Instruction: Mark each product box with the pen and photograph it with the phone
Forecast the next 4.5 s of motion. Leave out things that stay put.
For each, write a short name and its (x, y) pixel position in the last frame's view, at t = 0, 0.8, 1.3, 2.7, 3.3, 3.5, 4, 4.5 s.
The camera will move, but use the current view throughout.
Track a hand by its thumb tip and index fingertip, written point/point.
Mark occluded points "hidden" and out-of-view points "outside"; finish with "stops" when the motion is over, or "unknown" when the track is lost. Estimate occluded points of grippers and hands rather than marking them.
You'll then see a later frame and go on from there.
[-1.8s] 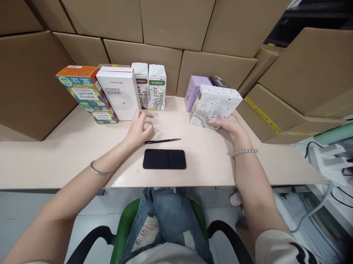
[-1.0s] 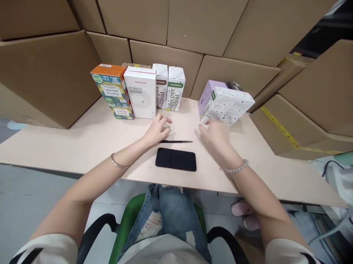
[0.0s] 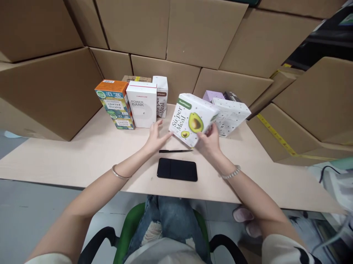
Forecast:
white avocado Super Meal box: (192, 121) (194, 145) (196, 145) (186, 127) (190, 132) (194, 138) (197, 143) (192, 138)
black pen: (176, 151) hidden hidden (173, 151) (228, 164) (235, 171) (226, 163) (194, 173)
left hand: (171, 133)/(163, 121) (178, 156)/(171, 120) (178, 152)/(169, 127) (177, 141)/(165, 119) (179, 146)/(173, 120) (181, 153)/(183, 132) (183, 156)/(188, 142) (180, 150)/(182, 130)

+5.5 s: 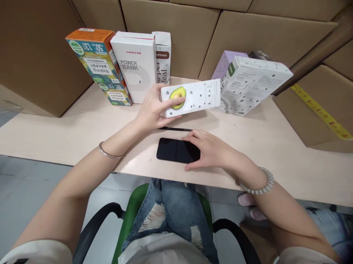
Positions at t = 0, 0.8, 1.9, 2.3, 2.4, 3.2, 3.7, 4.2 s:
white avocado Super Meal box: (191, 98) (188, 104) (212, 94) (193, 101) (192, 101) (208, 93) (261, 94) (251, 98)
black smartphone: (179, 150) (224, 105) (201, 116) (180, 144) (180, 145) (183, 147) stops
left hand: (179, 119)/(182, 99) (179, 125)/(180, 97) (179, 126)/(181, 94) (178, 123)/(175, 90) (177, 122)/(171, 89) (175, 113)/(171, 96) (176, 104)/(174, 100) (173, 107)/(174, 105)
right hand: (185, 168)/(182, 143) (206, 135)/(239, 97) (195, 137)/(210, 104) (187, 155)/(181, 135) (187, 156)/(181, 136) (207, 114)/(211, 102) (254, 107)/(259, 95) (252, 112)/(263, 116)

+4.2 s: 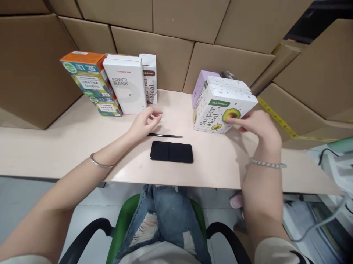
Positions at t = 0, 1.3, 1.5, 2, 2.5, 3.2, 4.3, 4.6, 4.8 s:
white avocado Super Meal box: (222, 109) (230, 110) stops
white power bank box: (126, 85) (123, 82) (128, 85) (166, 101) (181, 98) (180, 113) (167, 101) (158, 82) (170, 97)
left hand: (161, 117)/(162, 115) (138, 107)/(137, 106) (137, 104)/(133, 102) (164, 122)/(166, 115) (157, 115)/(146, 99) (162, 126)/(154, 102) (152, 119)/(140, 104) (140, 109)/(127, 93) (146, 114)/(139, 103)
right hand: (226, 120)/(235, 123) (137, 107)/(145, 99) (141, 106)/(150, 100) (175, 118)/(181, 115) (180, 116)/(181, 116) unknown

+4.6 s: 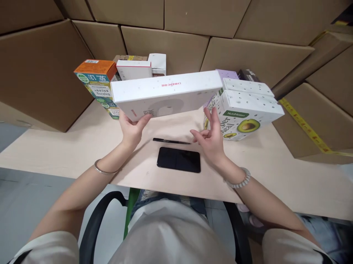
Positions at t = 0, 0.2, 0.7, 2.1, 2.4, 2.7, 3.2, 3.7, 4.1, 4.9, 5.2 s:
black pen: (172, 142) (172, 142) (172, 142) (215, 156) (222, 154) (221, 152) (175, 158) (170, 143) (164, 140) stops
black smartphone: (179, 160) (179, 160) (179, 160) (179, 160) (179, 160) (179, 160) (179, 160) (179, 160) (178, 160) (197, 126) (193, 128)
white power bank box: (167, 94) (179, 111) (169, 121) (175, 133) (175, 133) (176, 133) (167, 123) (167, 126) stops
left hand: (148, 119)/(136, 101) (155, 122)/(148, 109) (154, 127)/(152, 118) (161, 143)/(166, 137) (161, 146)/(167, 142) (161, 147)/(167, 142) (156, 133)/(161, 126) (158, 135)/(163, 128) stops
right hand: (192, 131)/(212, 106) (194, 128)/(201, 115) (190, 131)/(198, 119) (193, 142)/(190, 141) (191, 138)/(192, 142) (192, 138)/(192, 142) (187, 141)/(183, 142) (181, 144)/(181, 141) (182, 173)/(179, 152) (189, 141)/(204, 122) (186, 143)/(203, 123)

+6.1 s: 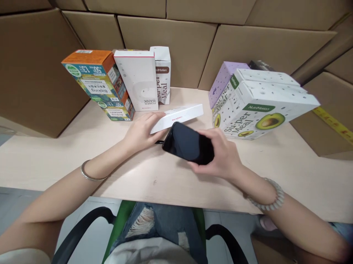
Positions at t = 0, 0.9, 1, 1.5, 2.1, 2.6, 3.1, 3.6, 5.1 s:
black pen: (160, 142) (160, 142) (160, 142) (160, 142) (160, 142) (160, 142) (160, 142) (160, 142) (192, 163)
black smartphone: (189, 144) (178, 163) (178, 163) (176, 160) stops
white power bank box: (176, 117) (193, 86) (196, 92) (201, 104) stops
white power bank box: (138, 81) (138, 81) (138, 81) (138, 81) (138, 81) (141, 82) (178, 118) (188, 121) (172, 125)
left hand: (167, 129)/(166, 116) (180, 97)/(173, 104) (184, 94)/(180, 109) (196, 123)/(195, 105) (189, 95)/(188, 75) (159, 89)/(156, 70) (146, 100)/(139, 106) (163, 128)/(152, 112) (165, 133)/(178, 131)
right hand: (190, 159)/(196, 132) (184, 176)/(178, 153) (184, 176)/(178, 153) (184, 176)/(177, 154) (183, 174)/(177, 151) (178, 168)/(173, 150) (197, 135)/(199, 122) (197, 134)/(204, 121) (200, 141)/(200, 145)

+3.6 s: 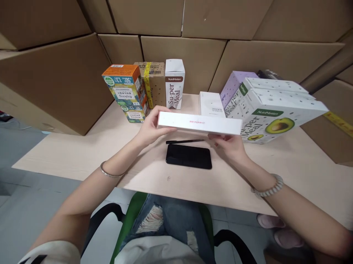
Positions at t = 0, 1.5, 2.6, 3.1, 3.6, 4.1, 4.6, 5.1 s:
black pen: (185, 142) (204, 161) (224, 172) (189, 150) (197, 141) stops
black smartphone: (189, 156) (189, 156) (189, 156) (189, 156) (189, 156) (189, 157) (212, 141) (226, 129)
white power bank box: (200, 123) (186, 126) (183, 125) (177, 120) stops
left hand: (179, 128)/(169, 114) (180, 132)/(192, 131) (178, 135)/(191, 128) (171, 129)/(182, 119) stops
right hand: (208, 135)/(214, 124) (211, 142)/(211, 146) (211, 143)/(209, 147) (206, 138)/(202, 137) (208, 141)/(203, 138) (191, 168)/(191, 149) (206, 161)/(218, 129) (214, 156)/(237, 120)

